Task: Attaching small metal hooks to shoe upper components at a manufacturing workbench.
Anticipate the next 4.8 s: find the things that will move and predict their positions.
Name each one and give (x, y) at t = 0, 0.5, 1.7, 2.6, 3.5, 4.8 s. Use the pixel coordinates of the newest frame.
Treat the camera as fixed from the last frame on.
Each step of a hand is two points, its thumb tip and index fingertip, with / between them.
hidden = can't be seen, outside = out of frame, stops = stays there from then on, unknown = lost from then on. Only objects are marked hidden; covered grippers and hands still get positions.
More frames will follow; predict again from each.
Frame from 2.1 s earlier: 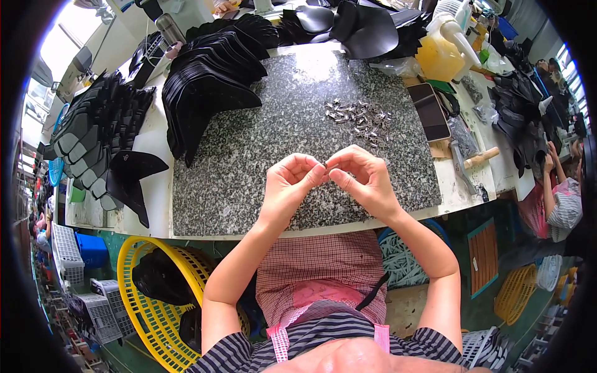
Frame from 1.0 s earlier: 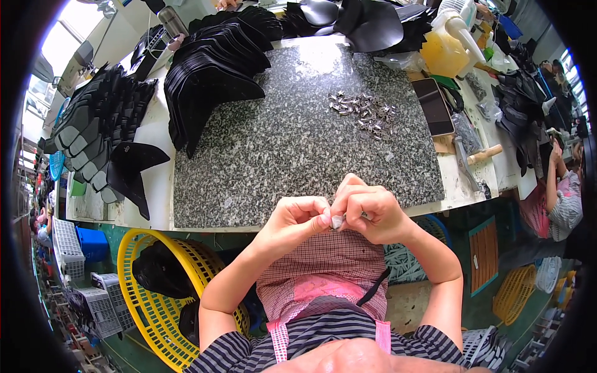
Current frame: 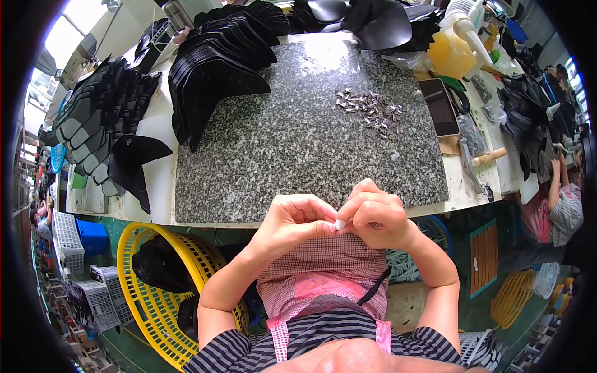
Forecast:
small metal hook: (336, 229) (346, 217) (343, 190) (338, 193) hidden (155, 149)
black leather shoe upper: (211, 88) (211, 88) (313, 212) (314, 225) (304, 257) (160, 170)
left hand: (332, 226)/(338, 216) (280, 138)/(270, 125) (319, 188)/(328, 178) (318, 198)/(326, 187) (317, 211)/(331, 207) (137, 160)/(132, 154)
right hand: (345, 225)/(358, 228) (342, 216)/(365, 216) (345, 190)/(371, 193) (342, 196)/(373, 185) (337, 210)/(345, 200) (337, 106)/(339, 88)

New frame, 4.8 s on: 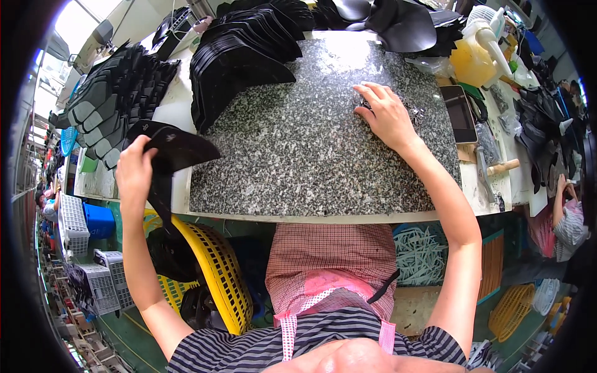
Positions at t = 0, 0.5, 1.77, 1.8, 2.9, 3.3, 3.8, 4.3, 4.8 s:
small metal hook: hidden hidden (345, 227) (344, 225) (367, 194) (366, 191) (367, 190) (361, 191) (353, 193)
black leather shoe upper: (173, 159) (146, 132) (166, 124) stops
black leather shoe upper: hidden hidden hidden hidden hidden (298, 119) (329, 140) (321, 230) (318, 235)
stack of black shoe uppers: (235, 65) (235, 65) (235, 65) (235, 65) (265, 87) (274, 88) (276, 99) stops
left hand: (150, 147)/(146, 141) (196, 130)/(185, 108) (345, 221)/(355, 216) (345, 221)/(354, 215) (249, 118)/(229, 103) (276, 128)/(279, 107) (307, 131)/(301, 116) (341, 206)/(346, 178) (338, 211)/(347, 186)
right hand: (358, 104)/(360, 87) (372, 90)/(363, 82) (360, 228)/(372, 231) (359, 225)/(372, 229) (372, 189)/(381, 193) (373, 187)/(383, 190) (369, 191)/(377, 187) (363, 191)/(395, 176) (355, 193)/(387, 185)

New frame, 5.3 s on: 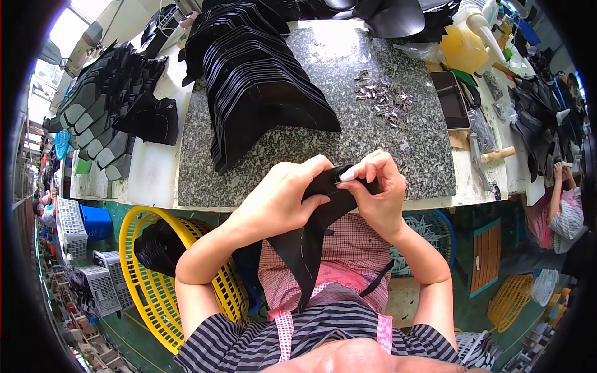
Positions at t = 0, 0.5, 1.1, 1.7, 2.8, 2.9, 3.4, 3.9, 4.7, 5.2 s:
small metal hook: (337, 181) (338, 182) (340, 182) hidden (181, 144) (179, 116) (170, 104) (145, 114) hidden hidden
black leather shoe upper: (308, 227) (307, 218) (306, 217) (345, 197) (166, 162) (163, 135) (168, 120) (144, 132) (135, 132) (135, 132)
left hand: (326, 199)/(330, 177) (323, 193)/(328, 175) (333, 190)/(331, 179) (325, 211)/(332, 201) (155, 149)/(159, 129) (155, 126)/(161, 106) (152, 123)/(150, 96) (138, 130)/(124, 127) (265, 138)/(256, 121) (346, 188)/(344, 179)
right hand: (341, 184)/(366, 176) (342, 183)/(373, 158) (345, 179)/(377, 169) (346, 195)/(358, 190) (316, 175)/(333, 157) (328, 177)/(343, 161) (343, 176)/(349, 175) (344, 178)/(349, 179) (364, 98)/(357, 95) (358, 186)/(358, 178)

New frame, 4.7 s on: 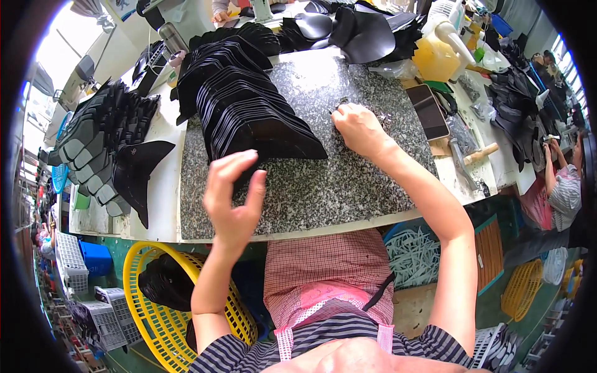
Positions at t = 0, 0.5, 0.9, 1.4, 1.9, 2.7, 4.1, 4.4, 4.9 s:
small metal hook: hidden (343, 203) (336, 231) (328, 245) (330, 234) (338, 178) hidden hidden hidden
black leather shoe upper: (266, 138) (266, 138) (266, 138) (266, 138) (266, 138) (295, 150) (311, 230) (323, 221) (337, 212)
left hand: (261, 171)/(252, 157) (337, 209)/(335, 201) (331, 232)/(329, 228) (326, 242)/(333, 240) (328, 235)/(326, 226) (282, 155)/(277, 143) (324, 214)/(327, 204) (315, 220)/(328, 211) (313, 228)/(331, 219)
right hand: (347, 125)/(341, 122) (348, 206)/(347, 199) (343, 231)/(340, 221) (339, 252)/(350, 251) (337, 233)/(348, 238) (347, 175)/(357, 164) (338, 202)/(370, 203) (339, 210)/(354, 206) (343, 217)/(354, 198)

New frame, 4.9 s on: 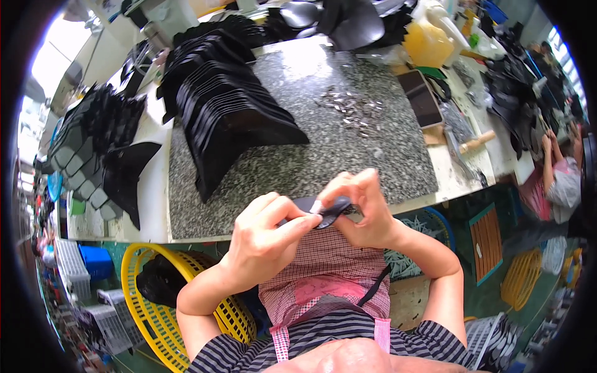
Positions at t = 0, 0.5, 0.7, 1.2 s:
black leather shoe upper: (322, 211) (253, 236) (156, 197) (122, 185)
left hand: (298, 227)/(317, 217) (231, 233)/(231, 224) (139, 190)/(134, 180) (168, 156)/(149, 130)
right hand: (331, 213)/(341, 194) (292, 222)/(313, 201) (341, 160)/(353, 149) (340, 112)/(335, 99)

